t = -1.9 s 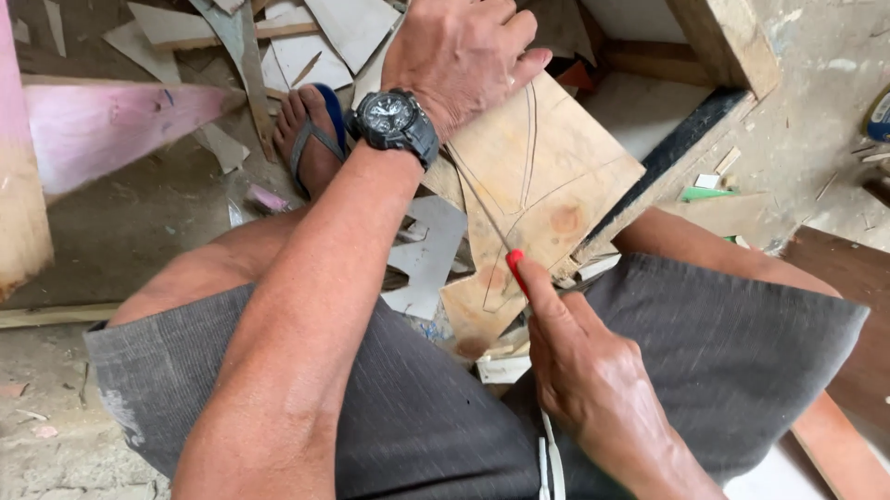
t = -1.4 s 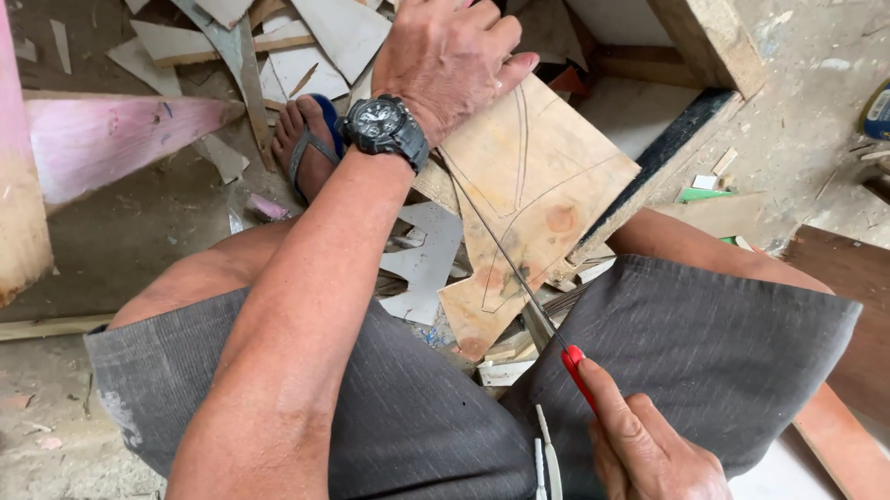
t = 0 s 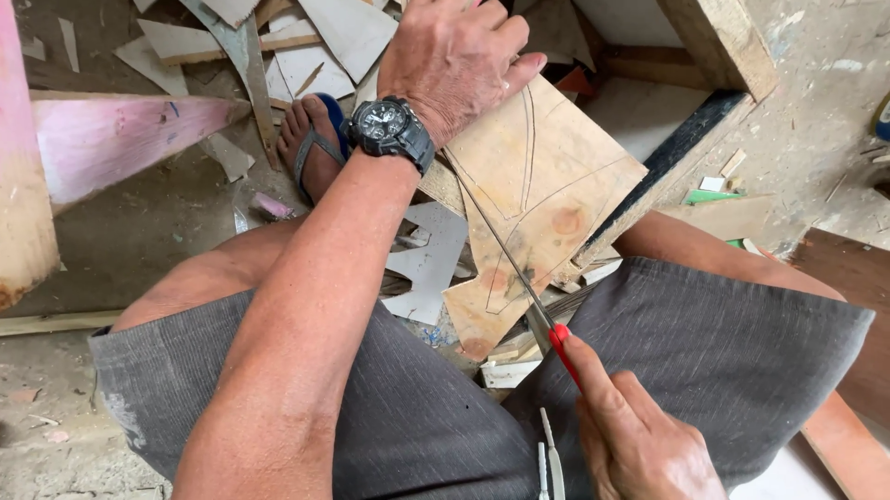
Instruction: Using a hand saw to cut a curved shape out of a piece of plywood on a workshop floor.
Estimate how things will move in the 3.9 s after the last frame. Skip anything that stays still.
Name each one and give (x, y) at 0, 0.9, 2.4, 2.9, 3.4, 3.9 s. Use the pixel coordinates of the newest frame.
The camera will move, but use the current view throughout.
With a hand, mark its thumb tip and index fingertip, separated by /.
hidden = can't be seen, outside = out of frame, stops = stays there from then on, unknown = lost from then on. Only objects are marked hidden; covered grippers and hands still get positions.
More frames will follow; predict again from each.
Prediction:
hand saw with red handle: (542, 311) (558, 321) (505, 251) (538, 295) (498, 233) (503, 233)
left hand: (542, 55)/(500, 47) (540, 53)/(501, 43) (543, 52)/(506, 44) (541, 47)/(504, 38) (543, 51)/(503, 41) (433, 99)/(395, 54)
right hand: (595, 400)/(574, 339) (617, 402)/(599, 356) (534, 322)/(516, 256) (585, 389)/(566, 317) (520, 299)/(507, 236) (519, 298)/(509, 228)

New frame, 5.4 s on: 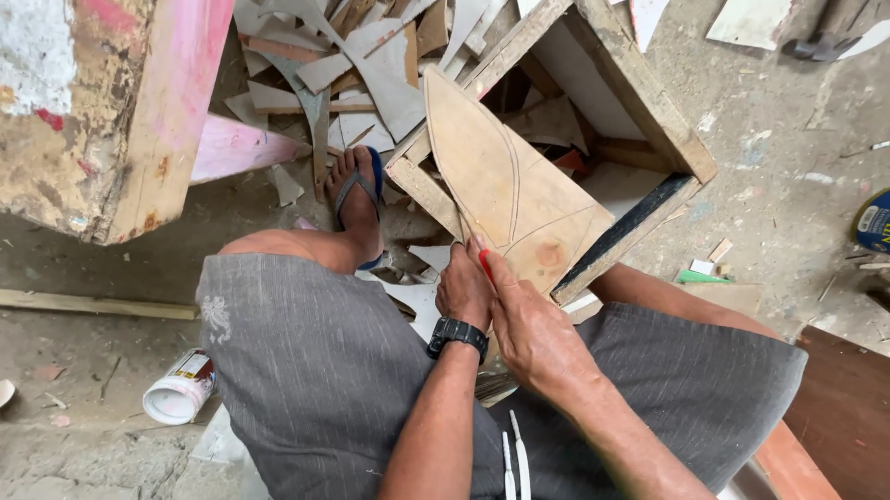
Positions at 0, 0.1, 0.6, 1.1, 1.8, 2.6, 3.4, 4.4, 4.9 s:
hand saw with red handle: (483, 251) (485, 251) (492, 262) (510, 285) (495, 262) (484, 250) (481, 250) (521, 302) (501, 268)
right hand: (494, 305)/(489, 251) (497, 301)/(491, 247) (515, 330)/(498, 263) (529, 346)/(523, 284) (513, 316)/(503, 260) (504, 308)/(489, 247) (499, 304)/(489, 243) (549, 375)/(535, 309) (518, 323)/(509, 263)

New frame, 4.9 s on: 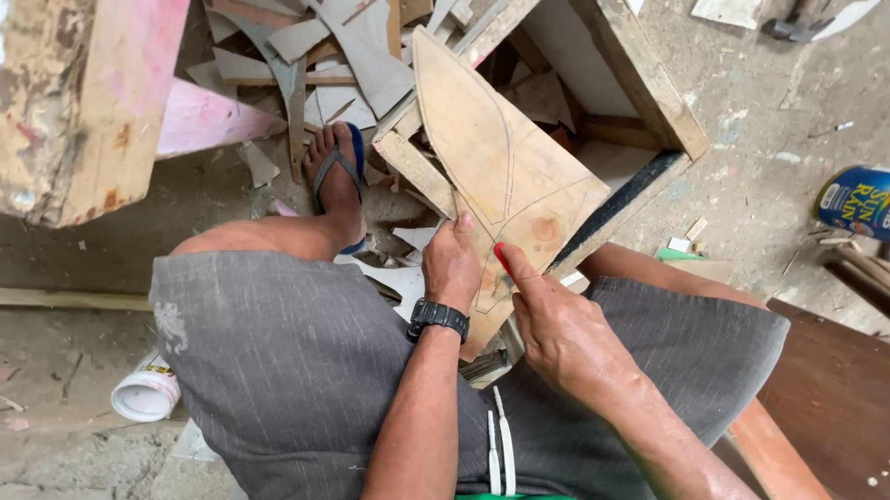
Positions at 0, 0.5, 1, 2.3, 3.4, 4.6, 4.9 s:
hand saw with red handle: (496, 246) (499, 242) (499, 240) (532, 286) (497, 240) (509, 250) (506, 244)
right hand: (515, 301)/(504, 240) (520, 293)/(510, 237) (520, 290)/(507, 235) (563, 353)/(552, 292) (517, 292)/(502, 235) (533, 307)/(518, 248) (530, 297)/(509, 243)

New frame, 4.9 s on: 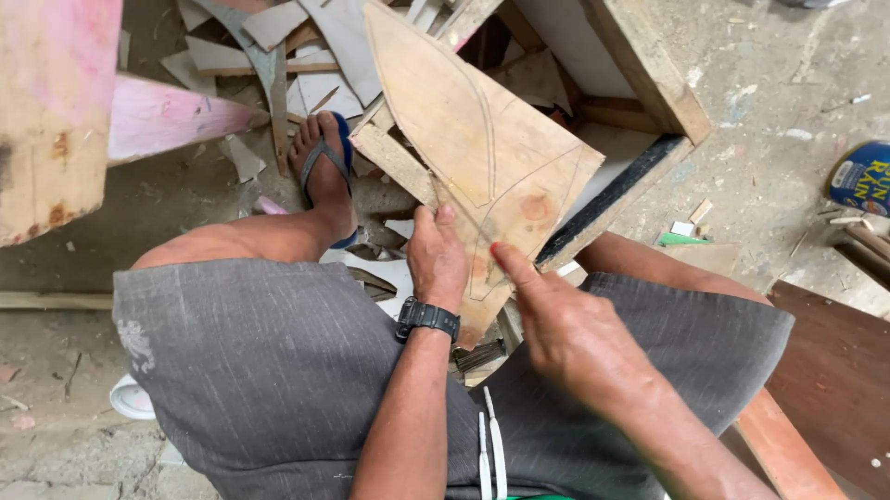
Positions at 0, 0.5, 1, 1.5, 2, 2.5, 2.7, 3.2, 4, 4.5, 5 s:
hand saw with red handle: (492, 244) (503, 260) (498, 256) (474, 220) (469, 223) (467, 221) (464, 217) (464, 220) (462, 213) (468, 216) (486, 240)
left hand: (443, 206)/(446, 226) (444, 208)/(450, 221) (444, 206)/(446, 228) (445, 208)/(446, 220) (445, 207)/(445, 220) (436, 187)/(418, 188) (435, 189)/(418, 190) (411, 174)/(372, 167) (422, 181)/(371, 171) (439, 197)/(398, 186) (443, 201)/(443, 217)
right hand: (517, 300)/(495, 243) (541, 330)/(515, 257) (532, 324)/(508, 254) (498, 271)/(479, 216) (493, 275)/(477, 217) (488, 277)/(474, 218) (490, 272)/(471, 214) (483, 273)/(469, 214) (483, 267)/(469, 212) (494, 276)/(475, 214) (525, 309)/(500, 239)

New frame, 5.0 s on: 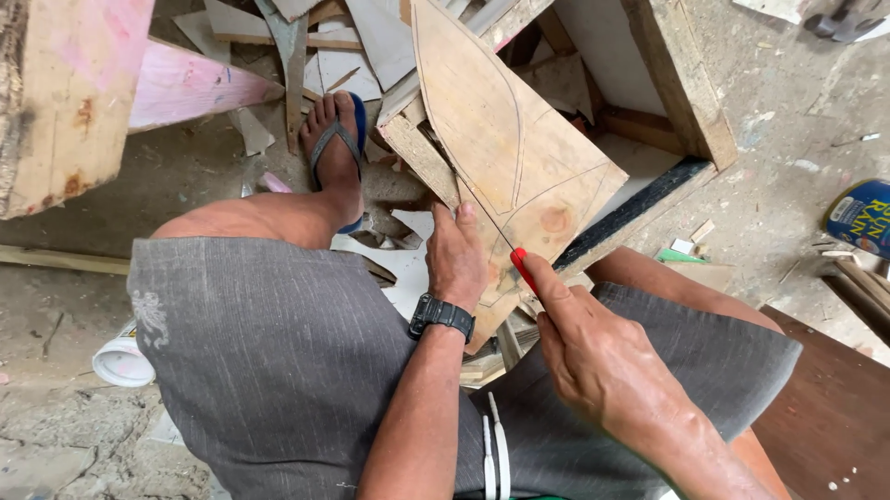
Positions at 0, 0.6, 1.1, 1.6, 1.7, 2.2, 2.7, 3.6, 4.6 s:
hand saw with red handle: (513, 250) (520, 260) (504, 237) (501, 230) (493, 221) (488, 217) (530, 273) (487, 218) (500, 231)
right hand: (546, 324)/(527, 251) (547, 326)/(533, 261) (531, 306)/(510, 235) (523, 285)/(507, 233) (514, 275)/(499, 220) (507, 273)/(498, 215) (559, 346)/(544, 275) (515, 279)/(493, 215) (526, 294)/(509, 229)

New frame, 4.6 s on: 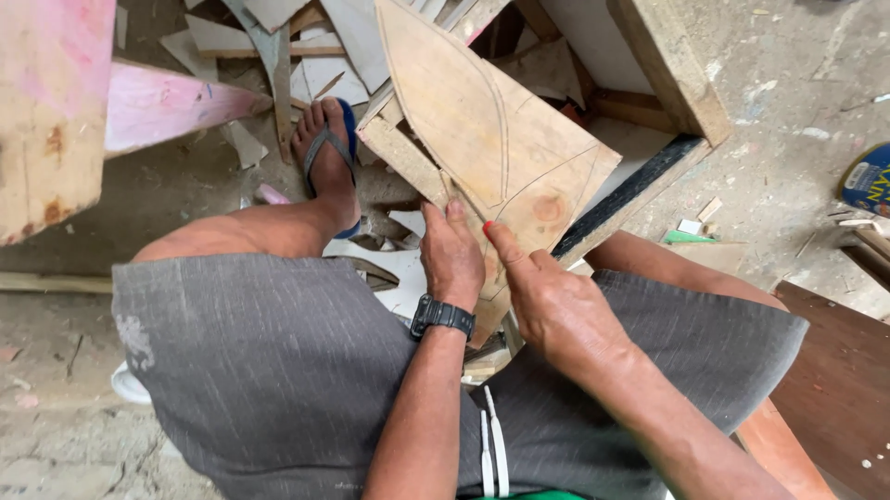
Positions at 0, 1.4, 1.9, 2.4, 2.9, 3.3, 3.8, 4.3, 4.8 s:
hand saw with red handle: (487, 225) (499, 243) (525, 267) (531, 273) (484, 220) (489, 220) (479, 218) (472, 213) (532, 273)
right hand: (518, 286)/(495, 222) (531, 306)/(512, 244) (563, 341)/(542, 270) (568, 350)/(548, 281) (519, 287)/(494, 219) (517, 274)/(499, 221) (503, 281)/(487, 217) (498, 266)/(478, 205) (574, 347)/(553, 280)

